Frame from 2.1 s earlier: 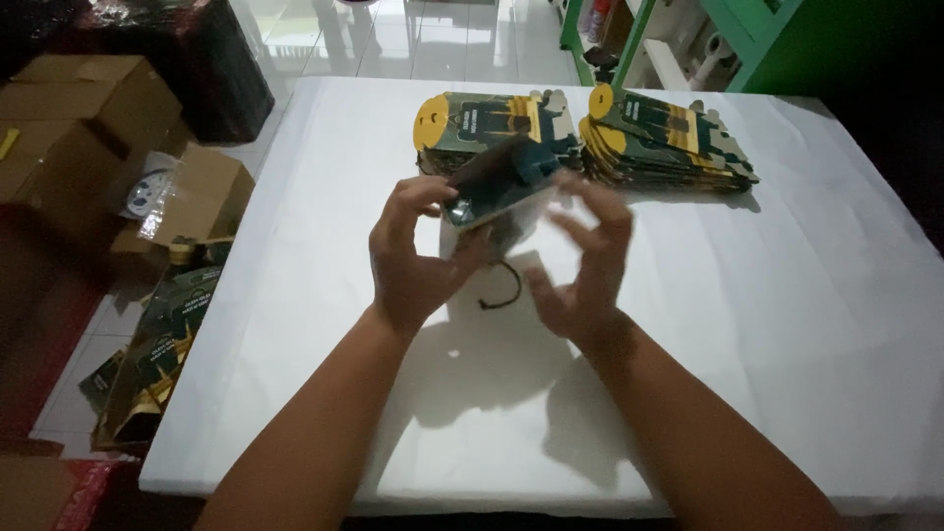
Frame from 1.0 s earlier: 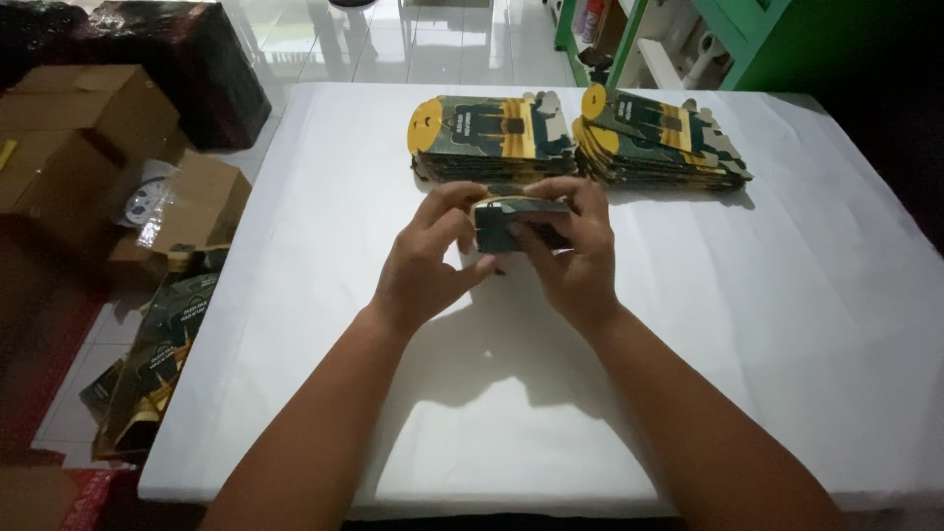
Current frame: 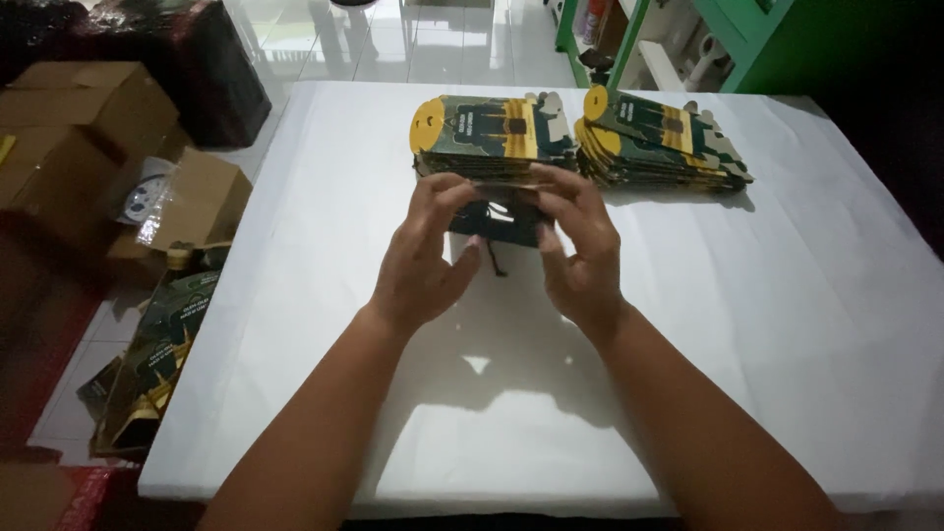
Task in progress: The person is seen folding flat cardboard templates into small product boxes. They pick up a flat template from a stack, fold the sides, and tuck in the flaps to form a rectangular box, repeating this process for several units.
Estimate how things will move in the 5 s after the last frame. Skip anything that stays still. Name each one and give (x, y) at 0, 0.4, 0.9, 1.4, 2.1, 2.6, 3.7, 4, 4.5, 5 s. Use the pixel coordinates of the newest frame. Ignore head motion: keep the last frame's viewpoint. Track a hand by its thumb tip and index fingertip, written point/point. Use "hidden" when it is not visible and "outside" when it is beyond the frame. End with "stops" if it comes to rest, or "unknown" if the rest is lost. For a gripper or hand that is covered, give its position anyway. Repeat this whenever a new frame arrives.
green and yellow cardboard box with cord: (499, 218) (494, 219) (495, 218) (483, 215) (494, 191) (494, 190) (511, 229) (510, 230) (510, 225) (496, 207)
left hand: (478, 235)/(478, 204) (488, 249)/(500, 214) (493, 243)/(500, 221) (495, 238)/(485, 227) (461, 210)/(451, 177) (463, 211)/(451, 183) (519, 294)/(506, 215) (516, 290)/(508, 235) (517, 283)/(500, 229) (493, 263)/(432, 159)
right hand: (541, 221)/(525, 204) (506, 228)/(514, 211) (518, 220)/(523, 213) (503, 238)/(510, 202) (530, 213)/(537, 189) (531, 215)/(540, 190) (569, 276)/(525, 198) (514, 245)/(528, 204) (524, 230)/(531, 202) (503, 249)/(542, 181)

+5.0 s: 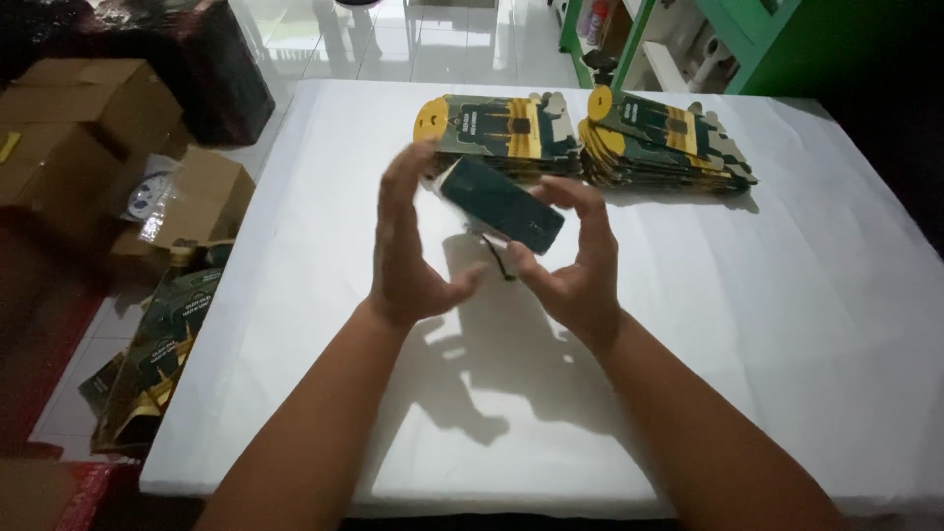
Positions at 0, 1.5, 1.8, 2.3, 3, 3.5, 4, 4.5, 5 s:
green and yellow cardboard box with cord: (499, 207) (506, 182) (504, 149) (483, 199) (472, 196) (503, 221) (491, 221) stops
left hand: (496, 263)/(435, 157) (467, 210)/(439, 158) (457, 199)/(438, 169) (523, 257)/(451, 149) (502, 242)/(432, 148) (512, 258)/(477, 172) (512, 248)/(473, 166) (509, 247)/(446, 159) (498, 241)/(495, 189)
right hand: (506, 248)/(545, 181) (538, 204)/(602, 155) (544, 190)/(572, 163) (521, 214)/(539, 172) (546, 203)/(548, 200) (541, 242)/(510, 216) (525, 243)/(548, 204) (533, 212)/(531, 198) (526, 220)/(521, 187)

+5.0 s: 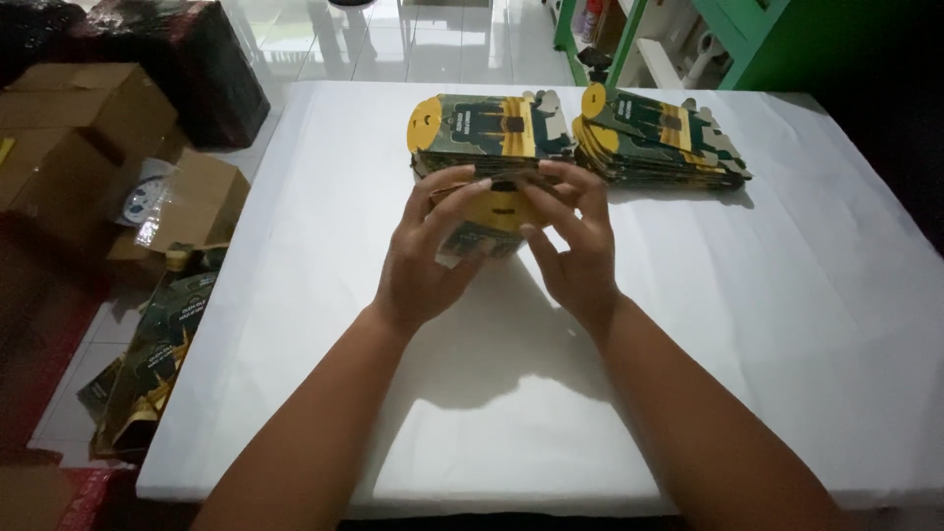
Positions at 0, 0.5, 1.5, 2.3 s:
left hand: (494, 240)/(491, 188) (465, 210)/(457, 199) (470, 215)/(427, 154) (469, 211)/(473, 200)
right hand: (522, 219)/(516, 186) (520, 224)/(530, 204) (522, 220)/(543, 172) (514, 229)/(519, 197)

